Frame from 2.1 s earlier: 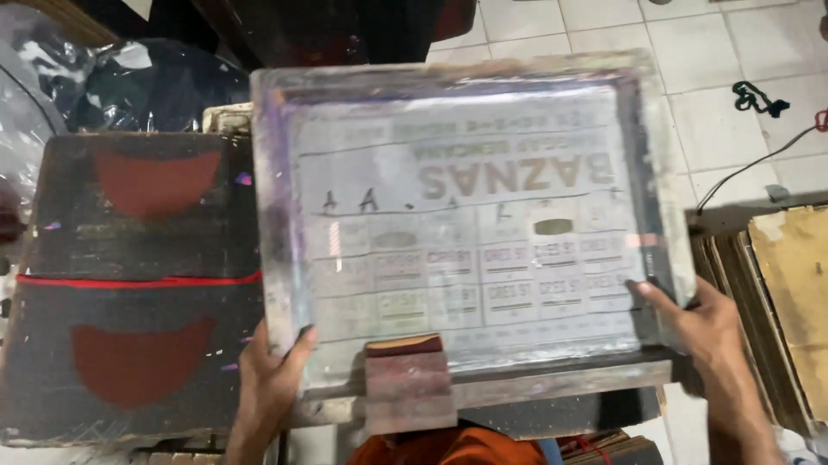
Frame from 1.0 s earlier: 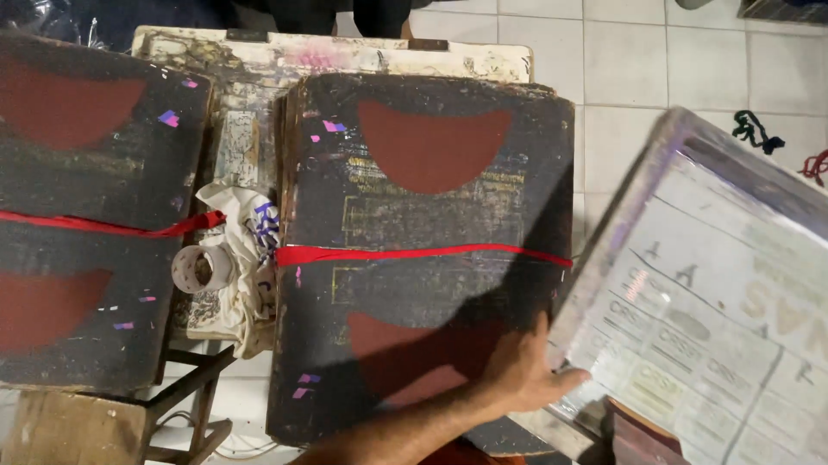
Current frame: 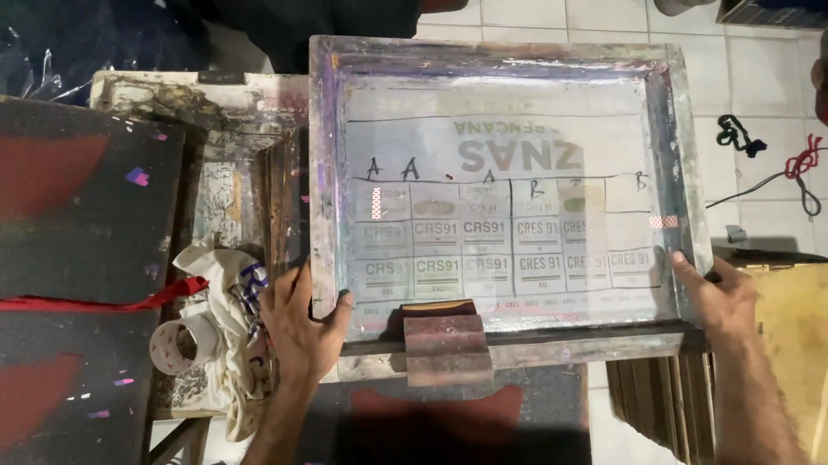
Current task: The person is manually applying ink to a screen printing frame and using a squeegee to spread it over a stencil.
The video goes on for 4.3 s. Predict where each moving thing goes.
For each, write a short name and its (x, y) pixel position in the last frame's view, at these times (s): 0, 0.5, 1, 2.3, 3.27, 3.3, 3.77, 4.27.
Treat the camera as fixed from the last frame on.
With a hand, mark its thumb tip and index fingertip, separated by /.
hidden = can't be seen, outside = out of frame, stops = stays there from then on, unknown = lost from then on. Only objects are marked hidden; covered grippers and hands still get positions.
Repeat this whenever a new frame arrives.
screen printing frame: (507, 204) (499, 186) (500, 181) (504, 180) hidden hidden hidden hidden
open white ink can: hidden hidden hidden hidden (203, 368) (203, 368) (193, 368) outside
blue plastic spatula: hidden hidden hidden hidden (182, 362) (182, 362) (182, 362) outside
left hand: (349, 298)/(310, 262) (348, 280)/(308, 247) (347, 279)/(310, 242) (332, 300)/(280, 257) outside (356, 457)/(353, 455) (358, 401)/(355, 396) outside
right hand: (674, 258)/(699, 256) (667, 229)/(691, 224) (668, 228)/(694, 230) (734, 241)/(735, 248) (300, 448)/(317, 415) (290, 435)/(307, 402) (203, 336)/(215, 321) outside

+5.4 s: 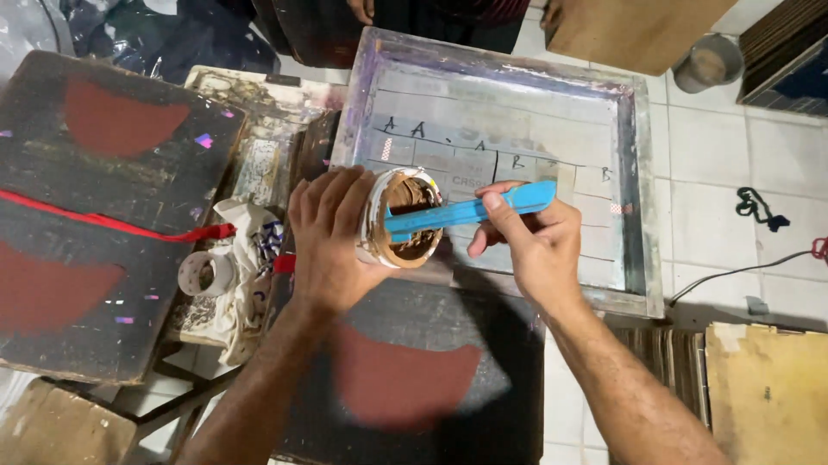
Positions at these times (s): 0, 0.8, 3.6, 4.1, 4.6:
open white ink can: (396, 218) (360, 171) hidden hidden hidden
blue plastic spatula: (468, 212) (533, 186) hidden hidden hidden
left hand: (425, 243)/(368, 179) (377, 220)/(322, 165) (305, 359)/(302, 357) (271, 315)/(262, 297) (384, 275)/(323, 193)
right hand: (490, 199)/(481, 202) (591, 196)/(582, 204) unknown

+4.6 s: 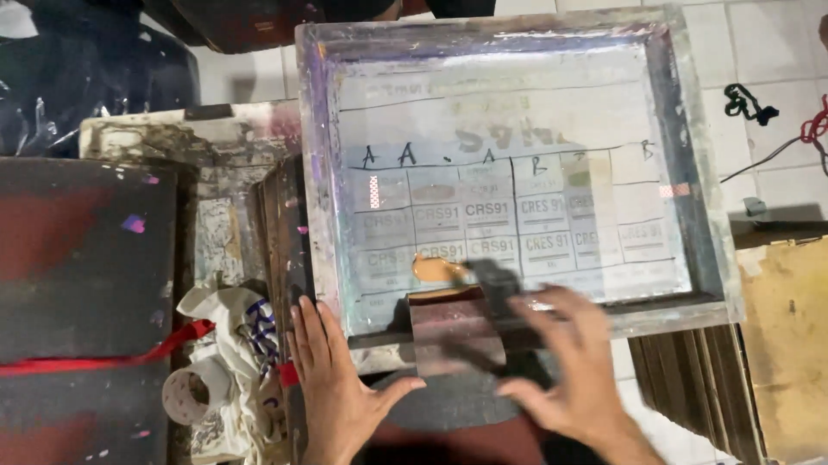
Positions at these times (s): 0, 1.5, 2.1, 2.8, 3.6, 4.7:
screen printing frame: (511, 181) (497, 173) (494, 171) (500, 171) (503, 173) (504, 176)
wooden squeegee: (455, 335) (449, 294) (444, 291) (441, 284) (446, 215) (448, 225)
left hand: (421, 375)/(319, 301) (408, 343)/(312, 290) (414, 349)/(315, 297) (342, 322)/(317, 305) (332, 319)/(322, 307) (371, 326)/(323, 306)
right hand: (513, 377)/(532, 302) (464, 289)/(433, 268) (453, 264)/(431, 264) (457, 264)/(437, 247) (464, 204)/(438, 186) (464, 211)/(449, 197)

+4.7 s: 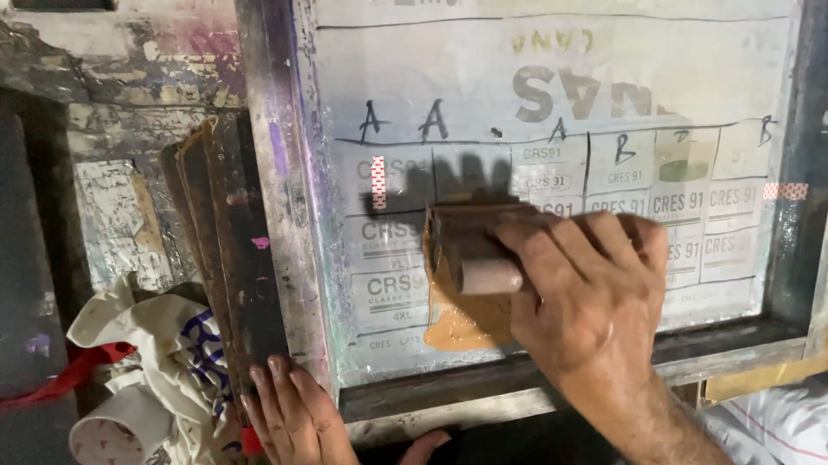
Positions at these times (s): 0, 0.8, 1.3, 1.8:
screen printing frame: (550, 161) (572, 163) (562, 189) (560, 179)
wooden squeegee: (481, 248) (509, 363) (500, 374) (494, 312)
left hand: (367, 383)/(297, 368) (348, 360)/(282, 318) (351, 377)/(291, 340) (346, 375)/(289, 337)
right hand: (530, 259)/(508, 235) (548, 372)/(509, 348) (527, 363)/(508, 346) (520, 324)/(514, 307)

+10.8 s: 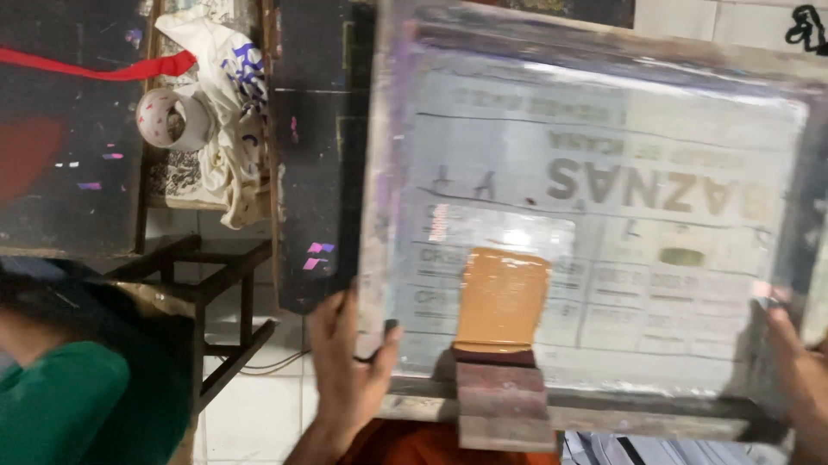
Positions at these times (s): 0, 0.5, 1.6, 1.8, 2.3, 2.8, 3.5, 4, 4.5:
screen printing frame: (605, 230) (742, 341) (568, 193) (569, 193) (564, 192) (556, 189) (551, 186) (552, 185) (545, 191)
wooden squeegee: (502, 400) (502, 400) (502, 400) (502, 400) (502, 400) (485, 308) (488, 304) (491, 269) (482, 312)
left hand: (400, 334)/(359, 285) (525, 364)/(507, 315) (383, 287)/(351, 248) (382, 289)/(352, 251) (383, 282)/(341, 236) (381, 280)/(346, 232) (379, 279)/(348, 230) (380, 277)/(349, 234) (380, 283)/(352, 242)
right hand: (740, 290)/(752, 281) (768, 338)/(774, 341) (743, 271)/(777, 315) (741, 271)/(751, 283) (532, 381)/(551, 319) (507, 310)/(486, 285) (514, 299)/(489, 277) (519, 263)/(497, 243) (509, 315)/(486, 287)

